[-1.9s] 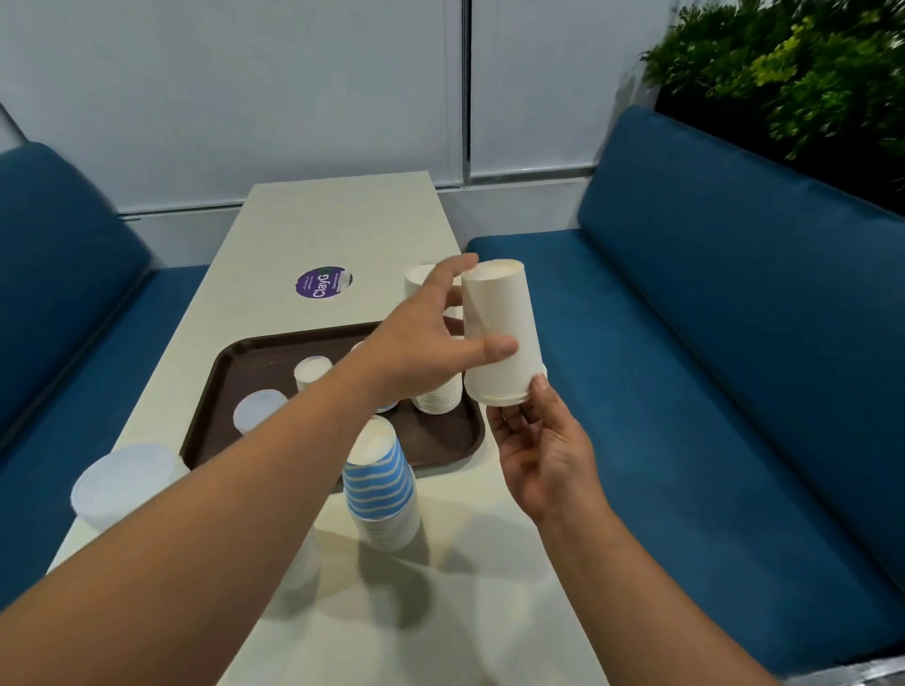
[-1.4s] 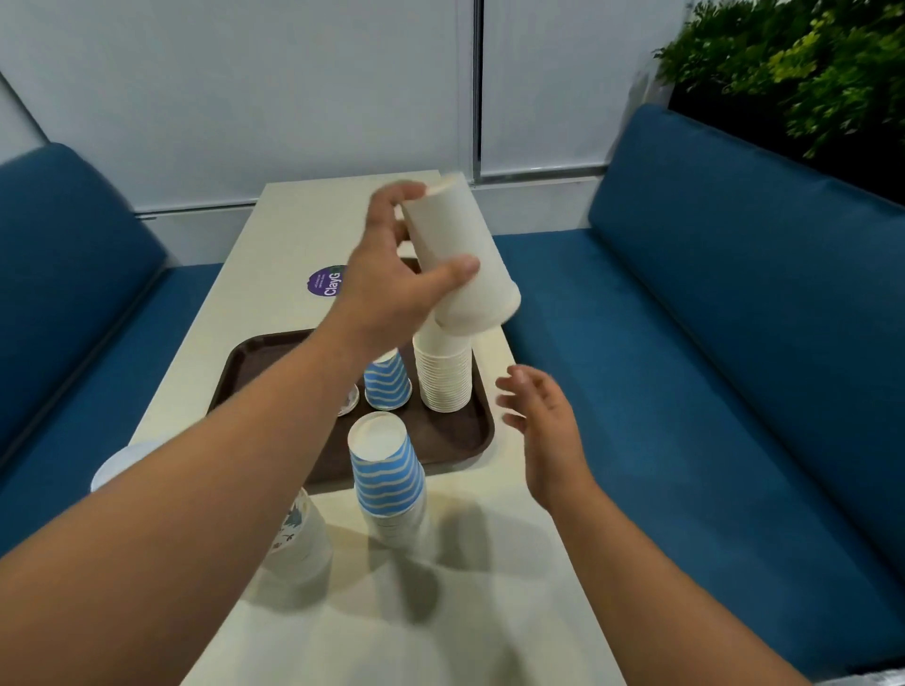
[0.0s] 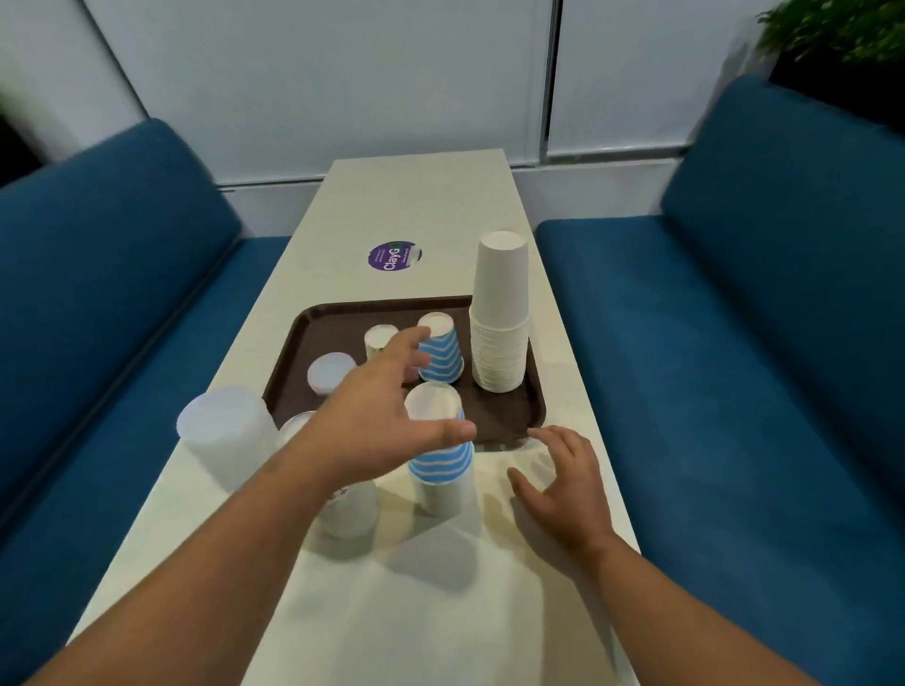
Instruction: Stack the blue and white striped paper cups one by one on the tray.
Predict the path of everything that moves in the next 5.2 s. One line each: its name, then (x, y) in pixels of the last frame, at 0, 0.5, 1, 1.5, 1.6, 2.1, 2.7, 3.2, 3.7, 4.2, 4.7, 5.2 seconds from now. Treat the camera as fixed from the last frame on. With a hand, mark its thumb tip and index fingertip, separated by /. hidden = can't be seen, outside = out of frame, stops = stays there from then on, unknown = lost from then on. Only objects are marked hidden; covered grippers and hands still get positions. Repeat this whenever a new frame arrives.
stack of blue and white striped paper cups: (440, 453) (530, 441) (548, 451) (550, 455) (549, 455) (544, 445) (542, 436) stops
blue and white striped paper cup: hidden hidden (556, 406) (556, 378) (557, 379) (527, 365) (423, 296) (444, 341) (451, 340) (451, 340) (451, 340) hidden
blue and white striped paper cup: hidden hidden hidden hidden hidden hidden hidden hidden hidden (567, 433) (502, 310) (440, 313)
left hand: (478, 437)/(445, 331) (558, 470)/(538, 406) (585, 432)/(554, 367) (582, 389)/(538, 330) (583, 391)/(539, 331) (547, 358)/(501, 327) (439, 292)/(393, 272) (433, 337)/(430, 324) (507, 342)/(500, 335) (569, 414)/(579, 376) (480, 263)/(486, 257) (448, 293)/(436, 279)
right hand: (514, 469)/(525, 435) (496, 499)/(528, 430) (510, 478)/(542, 431) (513, 478)/(543, 433) (513, 478)/(543, 434) (509, 477)/(544, 433) (506, 482)/(542, 435) (504, 480)/(540, 429) (503, 480)/(540, 430) (508, 476)/(537, 432) (504, 480)/(538, 428) (501, 479)/(535, 427)

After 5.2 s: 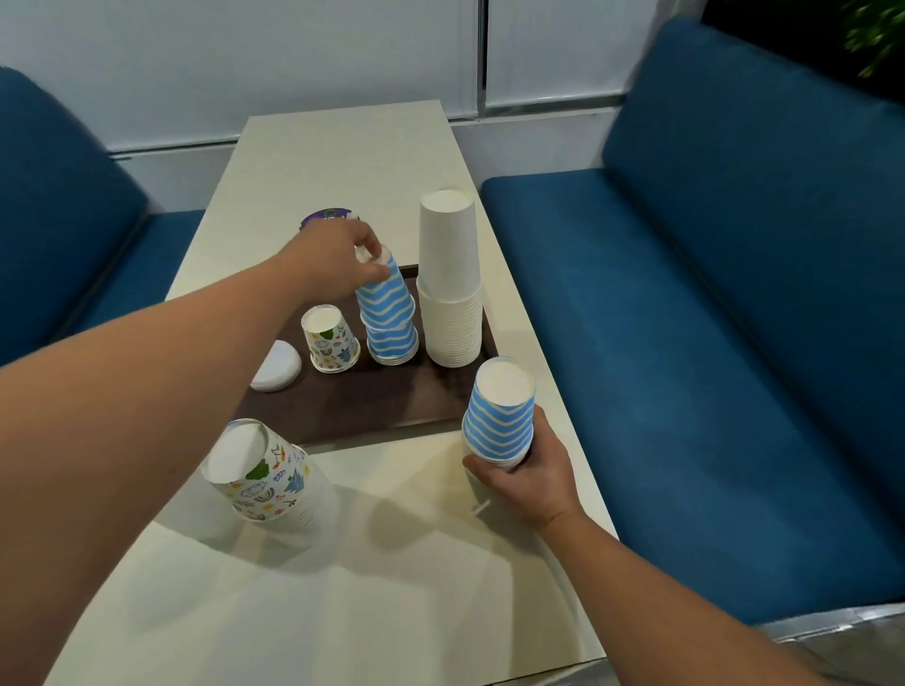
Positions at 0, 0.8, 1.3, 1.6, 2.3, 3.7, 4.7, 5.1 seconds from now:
stack of blue and white striped paper cups: (499, 413) (499, 423) (498, 437) (498, 414) (498, 414) (495, 417) (496, 425) (494, 437)
blue and white striped paper cup: (382, 290) (387, 309) (387, 309) (387, 309) hidden hidden hidden hidden
blue and white striped paper cup: hidden (502, 412) (504, 367) (400, 249) (387, 311) (388, 321) hidden hidden
blue and white striped paper cup: hidden hidden hidden hidden hidden (360, 250) (383, 314) (383, 314)
blue and white striped paper cup: hidden hidden hidden hidden hidden hidden (497, 416) (495, 393)
left hand: (390, 265)/(375, 250) (507, 410)/(530, 356) (516, 342)/(517, 314) (382, 208)/(383, 198) (394, 284)/(378, 273) (365, 218)/(352, 194) (506, 410)/(518, 355) (512, 372)/(510, 341)
right hand: (466, 463)/(497, 403) (466, 464)/(493, 416) (466, 461)/(492, 417) (466, 464)/(492, 410) (465, 460)/(493, 408) (462, 463)/(490, 408) (461, 464)/(489, 417) (462, 461)/(487, 421)

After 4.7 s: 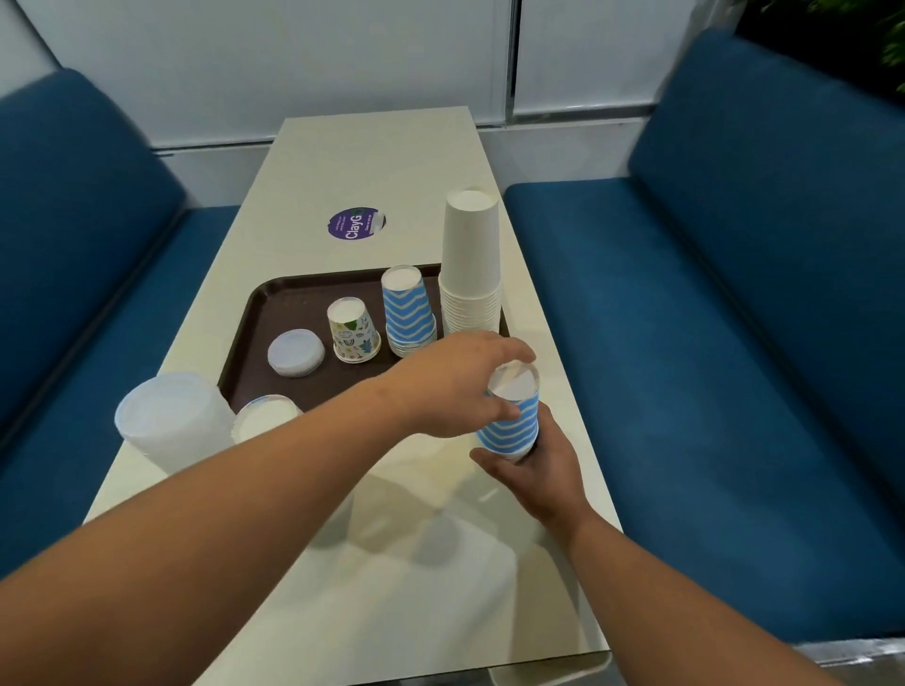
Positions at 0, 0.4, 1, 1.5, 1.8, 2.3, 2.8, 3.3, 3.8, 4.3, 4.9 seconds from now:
blue and white striped paper cup: (511, 407) (509, 384) (395, 256) (404, 282) (410, 300) (410, 300) (410, 300) hidden hidden hidden hidden
blue and white striped paper cup: hidden hidden hidden hidden (506, 404) (502, 382) (365, 205) (408, 294) stops
blue and white striped paper cup: hidden hidden hidden hidden hidden hidden hidden hidden (506, 407) (492, 399) (384, 210)
left hand: (519, 401)/(533, 350) (526, 364)/(526, 335) (403, 229)/(391, 218) (494, 308)/(483, 260) (530, 447)/(514, 366) (522, 406)/(500, 347) (395, 204)/(349, 177) (421, 254)/(375, 222) (531, 447)/(516, 356) (511, 404)/(486, 363) (405, 208)/(351, 165)

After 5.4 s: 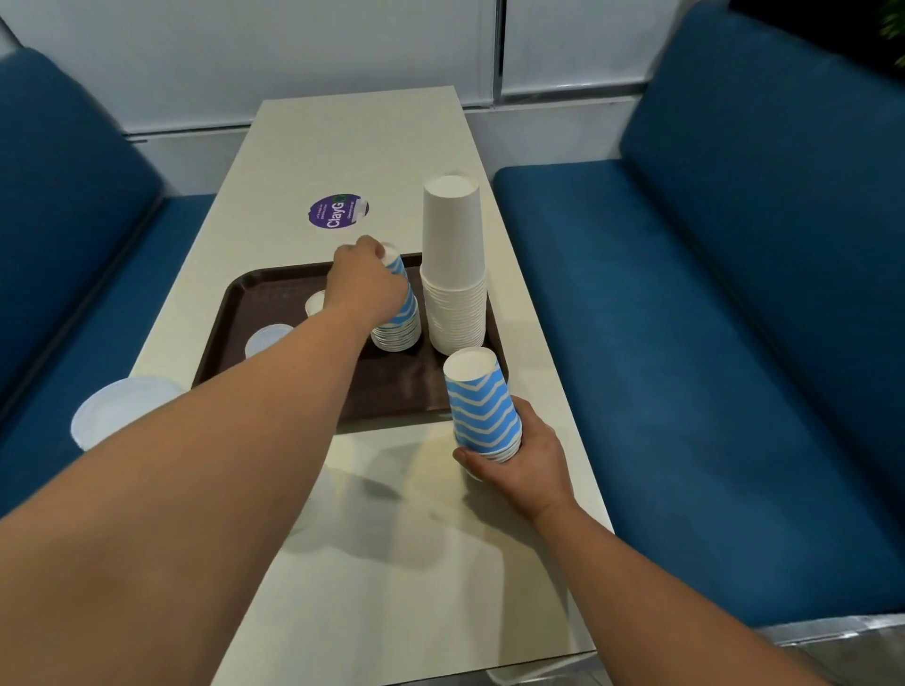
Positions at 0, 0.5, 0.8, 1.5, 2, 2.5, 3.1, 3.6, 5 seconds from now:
stack of blue and white striped paper cups: (482, 405) (485, 418) (485, 418) (481, 417) (482, 418) (486, 430) (478, 411) stops
blue and white striped paper cup: hidden (478, 404) (476, 399) (471, 396) (470, 393) (456, 383) (388, 278) (369, 233) hidden
left hand: (396, 278)/(377, 255) (514, 406)/(461, 358) (499, 395)/(465, 356) (490, 390)/(457, 351) (489, 388)/(456, 351) (480, 377)/(444, 342) (410, 262)/(366, 243) (395, 218)/(347, 197) (422, 283)/(378, 262)

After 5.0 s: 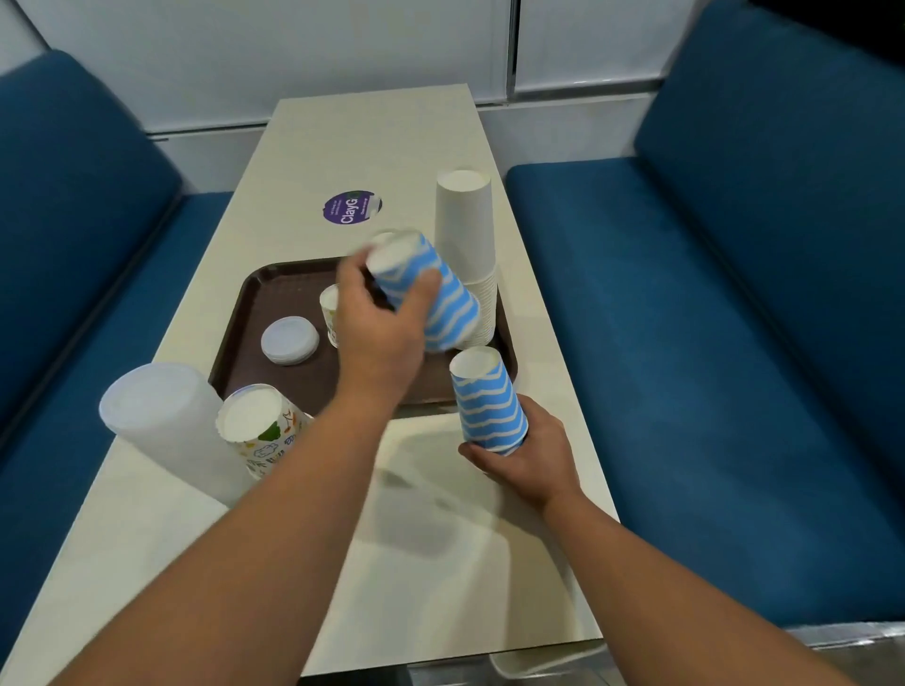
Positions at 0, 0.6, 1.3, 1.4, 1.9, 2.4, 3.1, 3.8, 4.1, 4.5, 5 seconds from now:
stack of blue and white striped paper cups: (488, 402) (489, 402) (489, 408) (491, 410) (484, 414) (478, 403) (478, 409) (471, 404) (472, 403) (474, 400) (465, 392)
blue and white striped paper cup: (424, 290) (398, 274) (392, 278) (392, 278) (392, 278) hidden hidden hidden hidden hidden hidden
blue and white striped paper cup: hidden hidden (484, 400) (486, 398) (453, 352) (393, 230) (391, 276) hidden hidden hidden hidden
blue and white striped paper cup: hidden hidden hidden hidden hidden hidden (468, 399) (405, 287) (376, 203) (398, 270) (384, 276)
left hand: (433, 273)/(391, 253) (403, 260)/(390, 237) (499, 386)/(458, 332) (499, 400)/(475, 349) (462, 331)/(442, 310) (405, 218)/(378, 191) (473, 384)/(426, 344) (405, 267)/(381, 255) (387, 190)/(357, 172) (413, 260)/(382, 232) (477, 386)/(434, 345)
right hand: (464, 447)/(489, 413) (462, 446)/(489, 408) (458, 450)/(485, 410) (456, 451)/(486, 410) (459, 447)/(488, 413) (459, 446)/(490, 412) (453, 446)/(481, 411) (458, 448)/(483, 412) (457, 448)/(484, 410) (459, 445)/(487, 409) (449, 443)/(475, 382)

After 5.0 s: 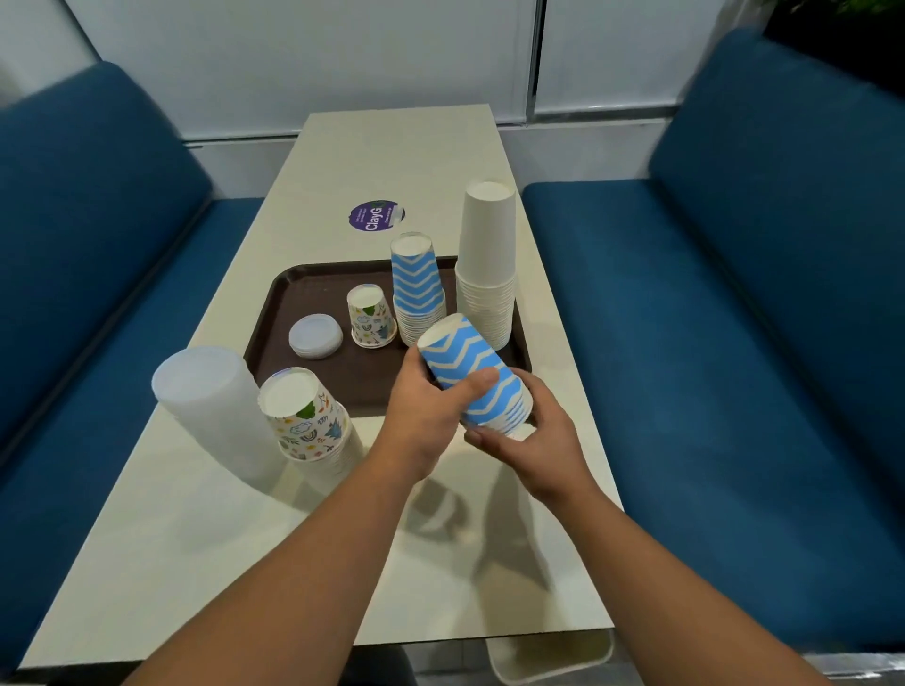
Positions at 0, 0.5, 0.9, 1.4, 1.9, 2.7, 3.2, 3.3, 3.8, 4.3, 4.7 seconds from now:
stack of blue and white striped paper cups: (485, 385) (495, 390) (496, 390) (502, 380) (495, 374) (490, 365) stops
blue and white striped paper cup: (468, 368) (451, 354) (408, 248) (420, 263) (416, 265) (416, 265) hidden hidden hidden hidden hidden
blue and white striped paper cup: hidden hidden hidden hidden (480, 343) (398, 185) (420, 258) (415, 260) (415, 260) (415, 260) hidden
blue and white striped paper cup: hidden hidden hidden hidden hidden hidden hidden hidden (480, 329) (407, 188) (416, 253)
left hand: (497, 378)/(458, 341) (470, 347)/(443, 325) (425, 227)/(388, 225) (433, 249)/(407, 220) (492, 340)/(448, 296) (413, 186)/(379, 154) (429, 251)/(407, 228) (432, 234)/(407, 212) (487, 344)/(455, 290) (415, 199)/(391, 151) (435, 234)/(406, 207)
right hand: (469, 431)/(495, 377) (509, 386)/(493, 377) (526, 405)/(517, 402) (531, 396)/(522, 389) (517, 370)/(505, 361) (520, 386)/(508, 377) (525, 384)/(513, 374) (524, 382)/(513, 370) (513, 365)/(494, 353) (519, 381)/(504, 371) (520, 379)/(506, 369)

